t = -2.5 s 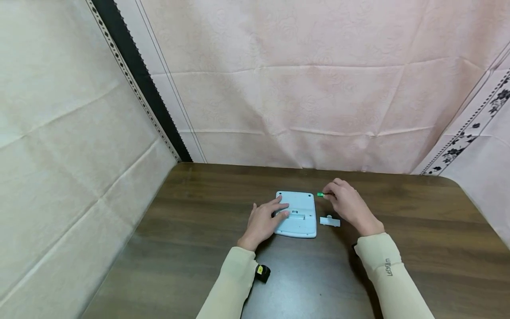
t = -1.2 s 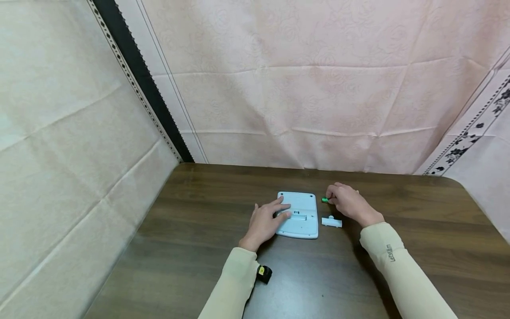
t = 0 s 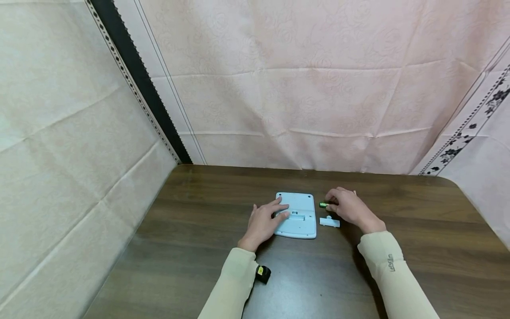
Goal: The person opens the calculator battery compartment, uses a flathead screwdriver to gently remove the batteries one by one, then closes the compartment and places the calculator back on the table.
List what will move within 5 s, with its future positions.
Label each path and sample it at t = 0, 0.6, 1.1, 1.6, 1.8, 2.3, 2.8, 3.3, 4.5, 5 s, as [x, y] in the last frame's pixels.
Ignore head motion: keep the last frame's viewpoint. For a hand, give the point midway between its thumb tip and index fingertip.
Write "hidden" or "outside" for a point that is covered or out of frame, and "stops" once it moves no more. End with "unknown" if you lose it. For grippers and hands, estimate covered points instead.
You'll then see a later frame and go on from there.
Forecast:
light blue battery cover: [330, 222] [330, 222] [330, 222] [328, 221] [327, 222] [326, 220] [321, 210] [298, 211] [293, 215] [293, 215]
right hand: [325, 205] [328, 204] [328, 215] [326, 221] [325, 221] [325, 215] [320, 206] [301, 209] [292, 211] [292, 211]

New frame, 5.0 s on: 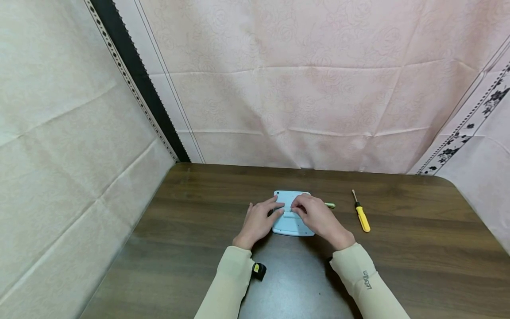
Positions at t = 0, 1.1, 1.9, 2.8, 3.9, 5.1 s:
light blue battery cover: [292, 214] [292, 214] [292, 214] [292, 214] [293, 213] [297, 200]
right hand: [291, 210] [294, 209] [294, 209] [296, 207] [307, 207] [314, 199]

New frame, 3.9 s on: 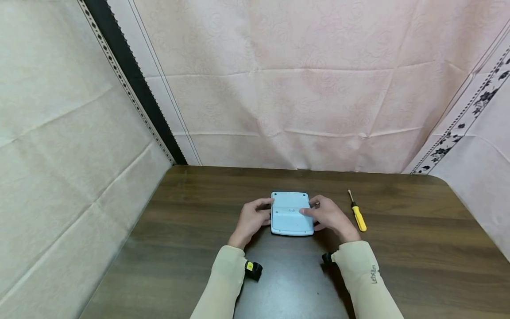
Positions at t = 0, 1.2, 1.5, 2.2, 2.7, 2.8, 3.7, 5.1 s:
light blue calculator: [291, 214] [294, 208] [294, 206] [295, 198] [292, 197] [292, 198] stops
light blue battery cover: [290, 214] [294, 200] [294, 199] hidden hidden hidden hidden hidden
left hand: [271, 207] [275, 204] [275, 202] [273, 197] [272, 194] [271, 193] stops
right hand: [304, 208] [310, 200] [310, 201] [311, 196] [309, 194] stops

